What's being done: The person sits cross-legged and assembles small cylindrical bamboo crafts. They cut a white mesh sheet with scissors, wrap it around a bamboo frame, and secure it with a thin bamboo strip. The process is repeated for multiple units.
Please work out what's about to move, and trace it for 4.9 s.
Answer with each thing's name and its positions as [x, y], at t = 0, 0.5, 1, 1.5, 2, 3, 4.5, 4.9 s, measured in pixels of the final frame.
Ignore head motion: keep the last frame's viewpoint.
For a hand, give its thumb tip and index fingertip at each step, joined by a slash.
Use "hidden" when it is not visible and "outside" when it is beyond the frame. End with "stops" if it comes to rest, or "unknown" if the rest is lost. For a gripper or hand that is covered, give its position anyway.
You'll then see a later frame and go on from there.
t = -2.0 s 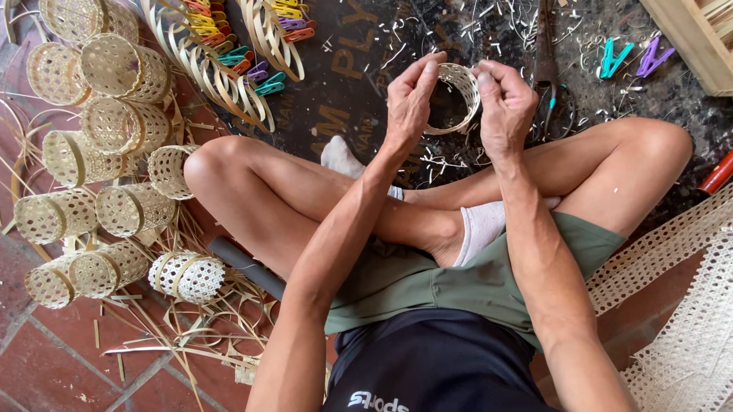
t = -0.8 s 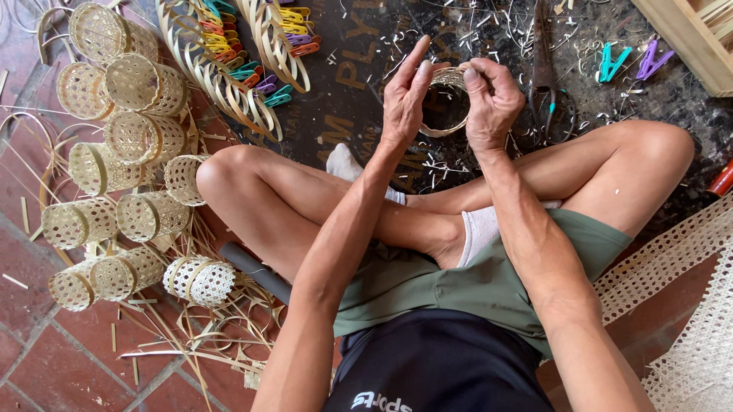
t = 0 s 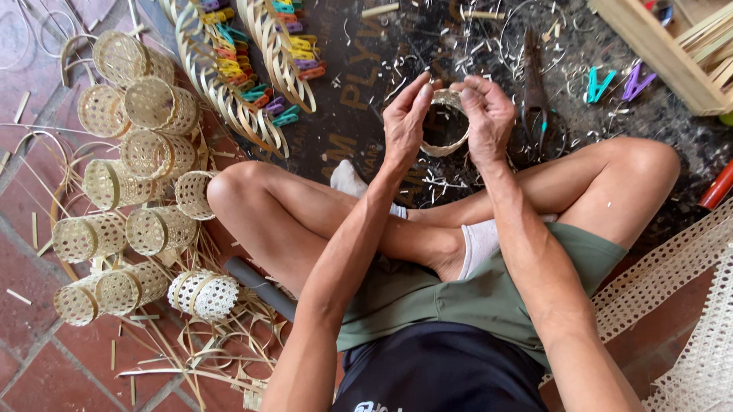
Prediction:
white woven mesh cylinder: [442, 121] [449, 118] [447, 96] [463, 157] [458, 141] [448, 134] [439, 102] [441, 105]
thin bamboo ring: [442, 124] [448, 122] [415, 111] [464, 190] [458, 185] [445, 175] hidden hidden
left hand: [426, 91]/[426, 74] [428, 90]/[430, 73] [388, 81]/[392, 66] [464, 169]/[450, 94] [480, 155]/[434, 75] [446, 117]/[424, 88] [435, 144]/[425, 71] [425, 136]/[421, 77]
right hand: [465, 90]/[467, 79] [487, 88]/[482, 80] [470, 107]/[469, 107] [475, 149]/[483, 131] [471, 116]/[471, 83] [456, 163]/[483, 87] [450, 122]/[457, 83] [434, 133]/[466, 82]

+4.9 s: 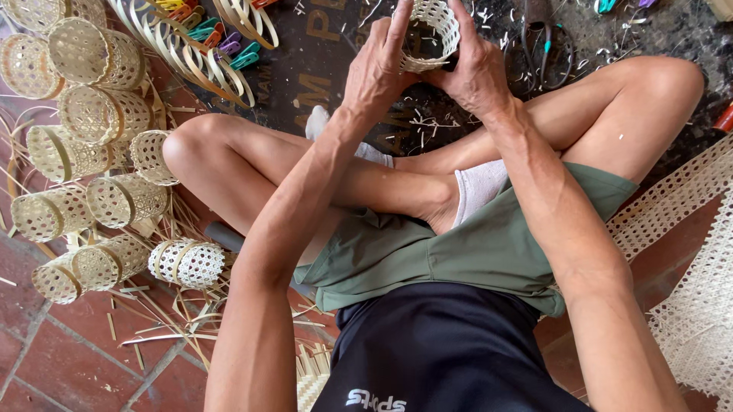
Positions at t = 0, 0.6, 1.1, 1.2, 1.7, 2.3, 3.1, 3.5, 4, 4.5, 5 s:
white woven mesh cylinder: [428, 34] [434, 33] [444, 31] [451, 26] [457, 17] [433, 18] [425, 22] [422, 24] [423, 28] [416, 29] [418, 19]
thin bamboo ring: hidden hidden [425, 59] [424, 52] [413, 47] [418, 58] hidden hidden hidden hidden hidden
left hand: [412, 75]/outside [398, 53]/[399, 19] [402, 41]/[401, 23] [404, 35]/[397, 19] [404, 30]/[410, 23] [403, 51]/[409, 29] [424, 72]/[397, 26] [422, 70]/[392, 25] [408, 81]/[389, 28] [406, 90]/outside [415, 68]/[405, 17]
right hand: [422, 70]/[456, 2] [424, 62]/[459, 12] [443, 57]/[474, 3] [446, 56]/[472, 8] [457, 57]/[479, 13] [437, 54]/[458, 30] [413, 69]/[452, 37] [418, 64]/[442, 40] [426, 67]/[443, 44] [460, 46]/[462, 33] [445, 43]/[444, 37]

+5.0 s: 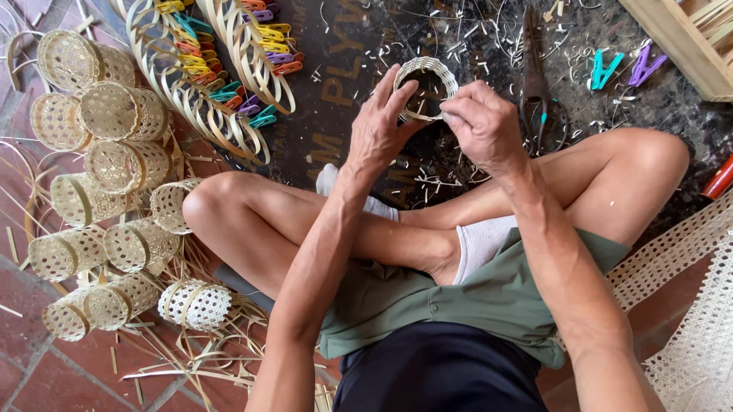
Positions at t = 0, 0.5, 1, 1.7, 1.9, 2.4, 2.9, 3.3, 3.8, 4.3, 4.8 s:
thin bamboo ring: hidden hidden [452, 15] [430, 102] [430, 91] [428, 86] stops
left hand: [420, 126]/[413, 83] [390, 133]/[403, 75] [363, 67]/[377, 50] [408, 97]/[393, 72] [407, 83]/[397, 55] [406, 68]/[404, 66] [410, 54]/[419, 44] [405, 52]/[421, 42] [403, 126]/[400, 76] [407, 106]/[406, 106] [401, 95]/[395, 105]

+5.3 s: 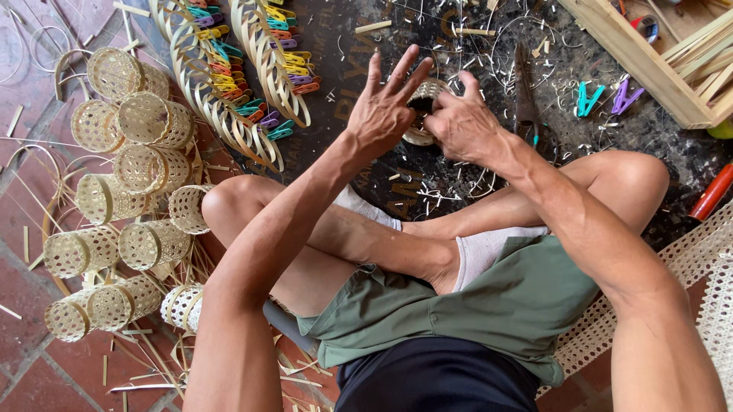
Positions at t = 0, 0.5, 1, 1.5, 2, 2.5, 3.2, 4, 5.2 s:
white woven mesh cylinder: [426, 111] [462, 142] [440, 152] [418, 235] [415, 237] [415, 238] [411, 243] [426, 257] [407, 256]
thin bamboo ring: hidden [430, 145] [413, 148] [416, 203] [416, 208] [415, 205] [413, 211] [426, 221] [400, 219]
thin bamboo ring: [426, 111] [497, 140] [473, 154] [419, 260] [417, 258] [416, 257] [413, 265] [437, 288] [426, 280]
left hand: [402, 117]/[398, 125] [411, 167]/[415, 145] [421, 175]/[419, 160] [414, 226]/[420, 185] [408, 272]/[413, 190] [409, 278]/[413, 193] [398, 280]/[404, 207] [427, 255]/[431, 238] [400, 226]/[406, 235]
right hand: [442, 124]/[440, 131] [462, 179]/[467, 153] [464, 175]/[481, 150] [430, 277]/[427, 193] [435, 271]/[429, 197] [433, 272]/[427, 197] [442, 281]/[432, 203] [460, 283]/[456, 215] [446, 288]/[407, 206]

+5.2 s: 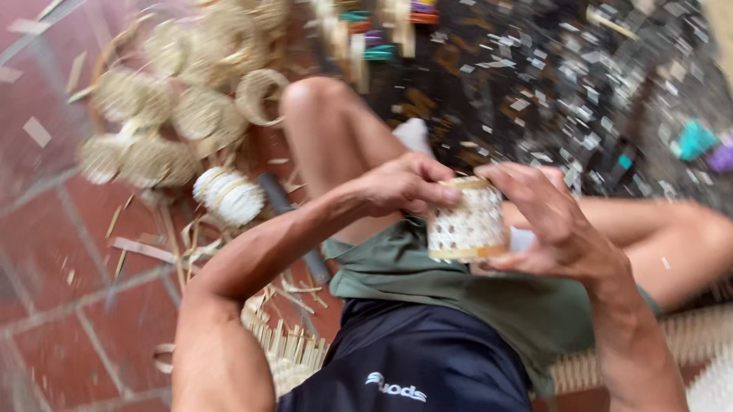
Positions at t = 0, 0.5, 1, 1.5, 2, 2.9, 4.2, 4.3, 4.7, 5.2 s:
white woven mesh cylinder: [466, 219] [142, 99] [130, 111] stops
left hand: [457, 193]/[456, 204] [144, 115]/[159, 119] [167, 134]/[159, 130] [296, 92]/[301, 81] [463, 185]/[481, 176] [502, 214]/[487, 192] [378, 88]/[372, 94] [379, 85]/[374, 90] [407, 154]/[412, 136] [452, 152]/[467, 143]
right hand: [483, 264]/[492, 169] [507, 143]/[524, 100] [495, 171]/[504, 153] [561, 167]/[564, 152] [676, 339]/[687, 329] [576, 337]/[577, 340] [603, 301]/[604, 305] [604, 295]/[606, 299] [612, 301]/[614, 305] [644, 373]/[662, 385]

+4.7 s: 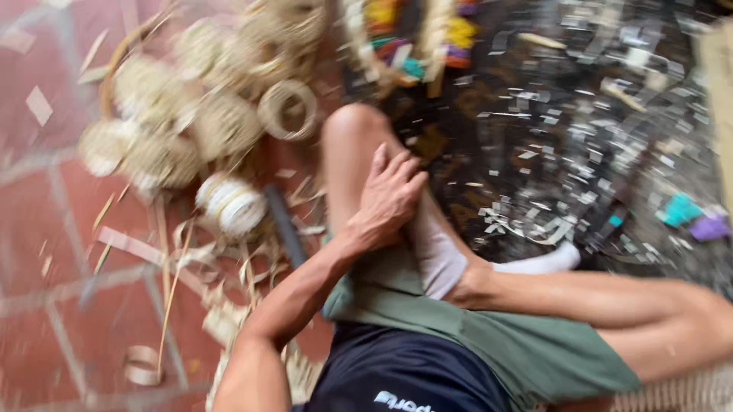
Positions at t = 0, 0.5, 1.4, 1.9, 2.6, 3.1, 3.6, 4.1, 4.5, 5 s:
white mesh sheet: hidden outside outside outside outside [570, 209] [541, 187] [503, 174] [506, 169] [514, 188]
large dark scissors: [615, 204] [615, 204] [615, 204] [615, 204] [615, 204] [607, 201] [602, 199] [596, 200] [593, 245] [590, 282]
left hand: [416, 185]/[423, 169] [456, 187]/[472, 181] [452, 189]/[461, 174] [450, 191]/[458, 177] [434, 177]/[441, 162] [536, 161]/[573, 170] [557, 167]/[590, 120] [531, 171]/[557, 131] [562, 160]/[541, 145] [553, 190]/[560, 170]
right hand: [587, 346]/[588, 349] outside outside outside outside [545, 300]/[551, 280] [570, 230]/[599, 219] [573, 223]/[600, 211] [579, 245]/[561, 226] [575, 320]/[534, 241]

